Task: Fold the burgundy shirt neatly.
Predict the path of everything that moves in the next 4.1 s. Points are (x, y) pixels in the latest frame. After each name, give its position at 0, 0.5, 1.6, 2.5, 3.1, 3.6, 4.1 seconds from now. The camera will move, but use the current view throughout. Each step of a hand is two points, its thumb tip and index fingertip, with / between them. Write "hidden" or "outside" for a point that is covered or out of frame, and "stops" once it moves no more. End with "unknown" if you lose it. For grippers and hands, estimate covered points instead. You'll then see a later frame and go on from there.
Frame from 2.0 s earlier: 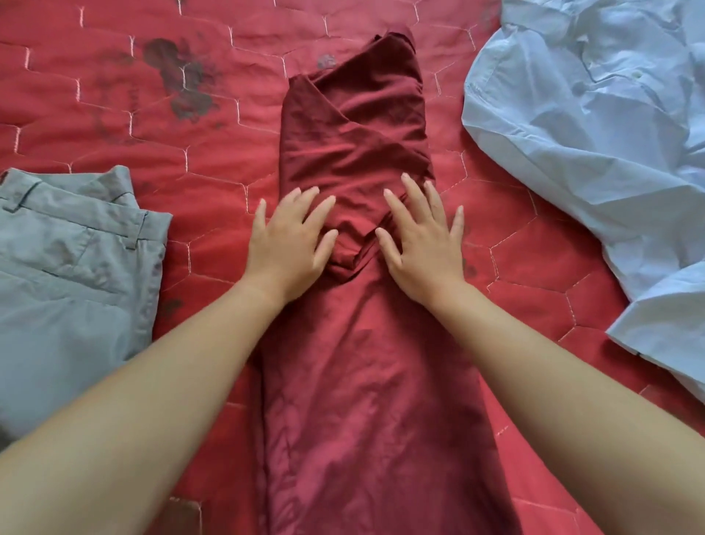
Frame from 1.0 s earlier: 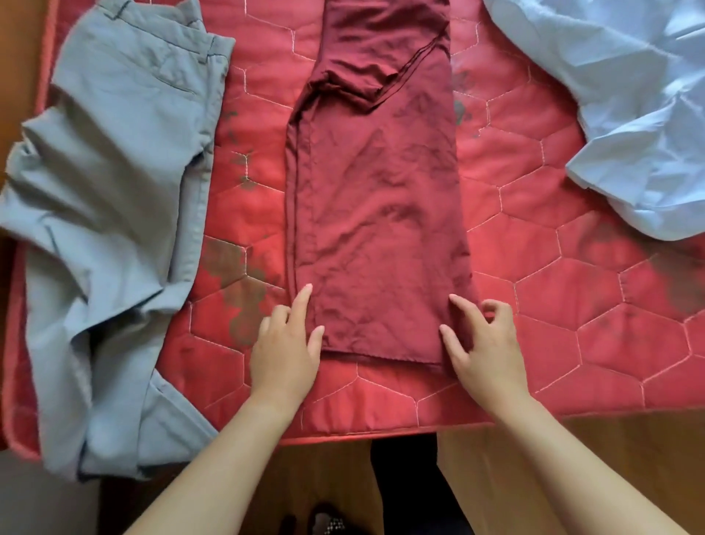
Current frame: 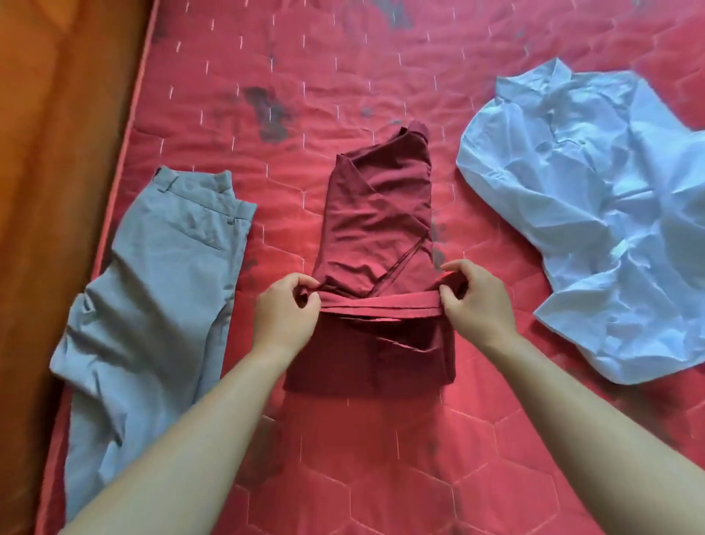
burgundy shirt: (374, 270) (375, 259) (374, 256) (373, 245) (371, 259) (381, 306) (382, 272)
left hand: (314, 294)/(320, 286) (354, 286)/(357, 262) (337, 218)/(328, 208) (334, 340)/(335, 338) (310, 354)/(310, 356) (300, 329)/(305, 324) (327, 200)/(329, 195)
right hand: (446, 289)/(442, 271) (393, 273)/(393, 261) (413, 216)/(422, 200) (410, 329)/(407, 323) (421, 353)/(421, 352) (453, 332)/(451, 329) (434, 203)/(435, 202)

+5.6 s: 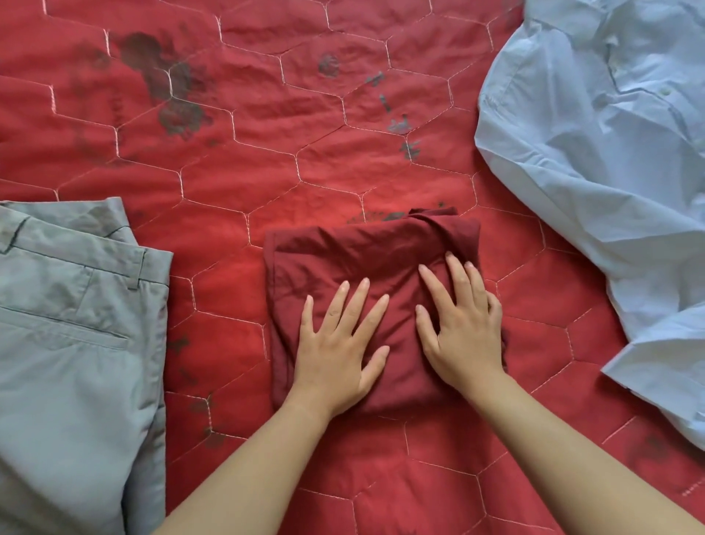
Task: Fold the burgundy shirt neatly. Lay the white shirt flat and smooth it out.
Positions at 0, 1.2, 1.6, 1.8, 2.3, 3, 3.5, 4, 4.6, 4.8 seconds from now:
white button-up shirt: (628, 193) (628, 193) (614, 202) (607, 202) (638, 239) (671, 306) outside outside outside outside
left hand: (384, 347)/(381, 298) (573, 364)/(549, 311) outside outside outside outside outside outside outside outside
right hand: (421, 309)/(423, 270) (697, 367)/(697, 339) outside outside outside outside outside outside outside outside

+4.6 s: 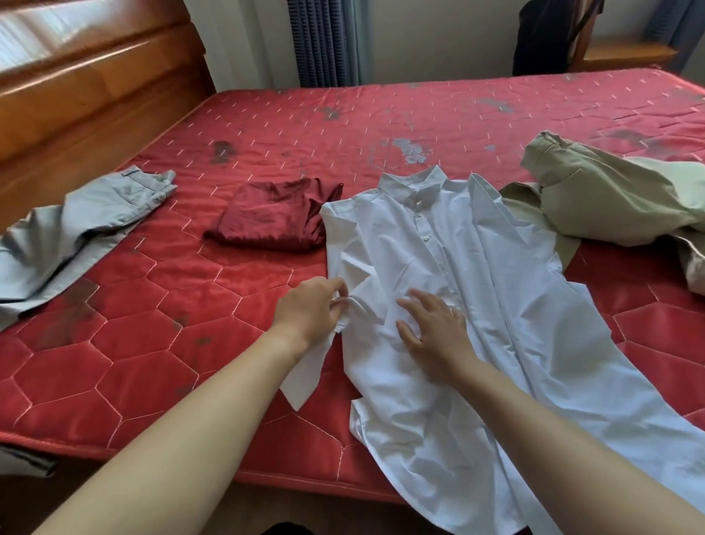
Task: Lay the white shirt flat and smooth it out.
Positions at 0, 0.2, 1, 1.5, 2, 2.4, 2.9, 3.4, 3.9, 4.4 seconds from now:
white button-up shirt: (457, 325) (452, 318) (459, 320) (454, 331) (472, 319) (459, 316) (459, 327) (459, 327) (444, 314) (449, 293)
left hand: (349, 293)/(345, 294) (304, 268)/(296, 268) (480, 315)/(472, 288) (472, 316)/(456, 292) (508, 326)/(499, 290) (516, 336)/(507, 302) (533, 336)/(521, 309) (486, 324)/(479, 298) (446, 293)/(435, 266) (446, 265)/(431, 246)
right hand: (399, 320)/(397, 297) (370, 313)/(370, 288) (549, 294)/(554, 276) (564, 302)/(564, 308) (676, 261)/(670, 262) (568, 317)/(562, 290) (578, 305)/(569, 287) (539, 313)/(531, 287) (478, 281)/(471, 263) (479, 267)/(473, 260)

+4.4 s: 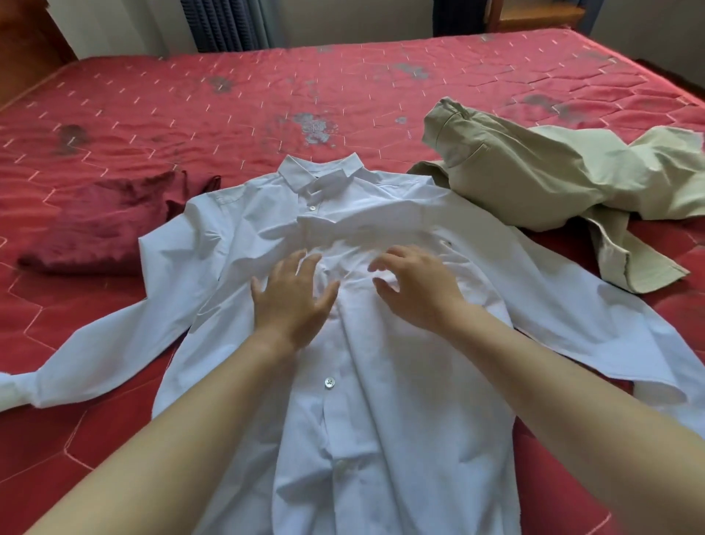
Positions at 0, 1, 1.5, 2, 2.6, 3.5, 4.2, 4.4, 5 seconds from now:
white button-up shirt: (336, 320) (331, 378) (331, 378) (302, 422) (316, 413) (324, 386) (321, 394) (321, 416) (329, 412)
left hand: (336, 280)/(320, 255) (243, 453)/(247, 432) (167, 499)/(172, 465) outside outside (316, 459)/(313, 404) (410, 491)/(397, 430) (401, 499)/(392, 425) (441, 445)/(439, 385)
right hand: (375, 280)/(369, 269) (343, 443)/(342, 421) (249, 436)/(251, 394) (218, 390)/(224, 387) (214, 482)/(224, 410) (422, 469)/(421, 419) (501, 496)/(504, 493) (551, 520)/(553, 526) (605, 516)/outside

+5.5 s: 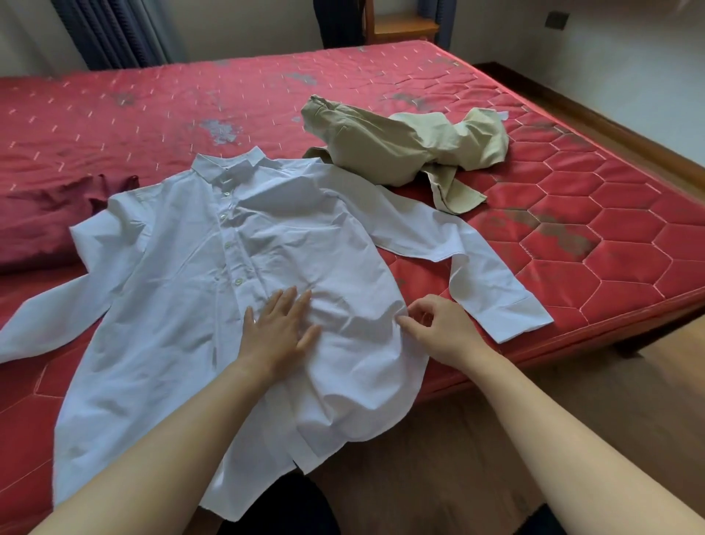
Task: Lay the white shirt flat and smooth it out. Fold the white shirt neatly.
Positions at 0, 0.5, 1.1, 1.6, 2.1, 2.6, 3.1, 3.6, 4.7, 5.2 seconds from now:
white button-up shirt: (248, 309) (252, 307) (257, 301) (255, 297) (265, 287) (262, 288) (275, 284) stops
left hand: (316, 321)/(307, 285) (304, 322)/(292, 287) (263, 375)/(256, 341) (253, 410)/(241, 389) (185, 397)/(174, 401) (266, 443)/(252, 404) (268, 417)/(256, 376) (202, 367)/(197, 349) (28, 228)/(29, 223) (48, 232)/(58, 216)
right hand: (396, 318)/(403, 325) (413, 281)/(416, 288) (398, 306)/(405, 295) (409, 336)/(420, 317) (426, 304)/(447, 270) (421, 332)/(442, 310) (309, 411)/(304, 360) (249, 353)/(242, 329) (45, 213)/(48, 202) (64, 224)/(90, 199)

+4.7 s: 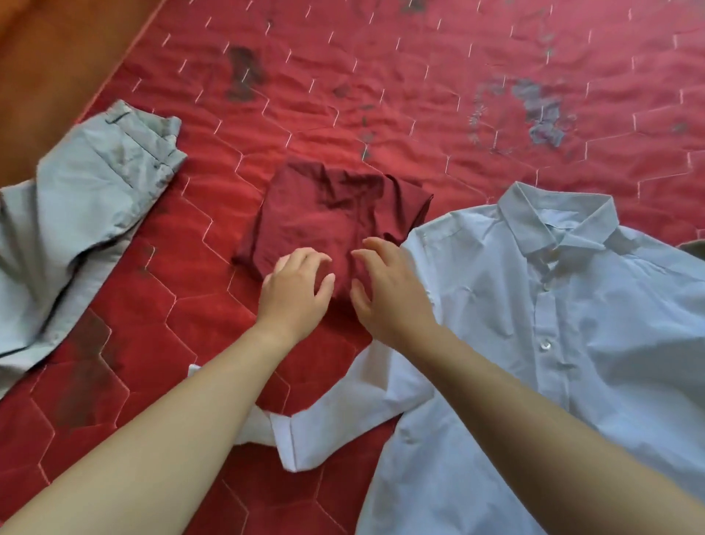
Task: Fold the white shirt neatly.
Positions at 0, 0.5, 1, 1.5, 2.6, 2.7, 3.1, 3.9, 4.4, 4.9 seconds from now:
burgundy shirt: (328, 223) (325, 216) (263, 171) (268, 177) stops
white button-up shirt: (556, 408) (556, 408) (556, 408) (556, 408) (490, 382) (480, 379) (470, 374) (436, 377) (413, 373) (399, 369)
left hand: (330, 275)/(327, 258) (326, 244)/(334, 215) (268, 227)/(276, 205) (281, 417)/(288, 395) (166, 398)/(167, 387) (150, 390)/(140, 389) (120, 396)/(130, 370) (132, 331)/(138, 323) (81, 405)/(105, 373) (140, 324)/(148, 316)
right hand: (359, 281)/(359, 253) (342, 236)/(370, 206) (305, 202)/(317, 183) (362, 388)/(372, 353) (289, 354)/(289, 347) (292, 338)/(293, 337) (277, 374)/(282, 336) (230, 360)/(231, 351) (239, 359)/(251, 327) (307, 325)/(339, 298)

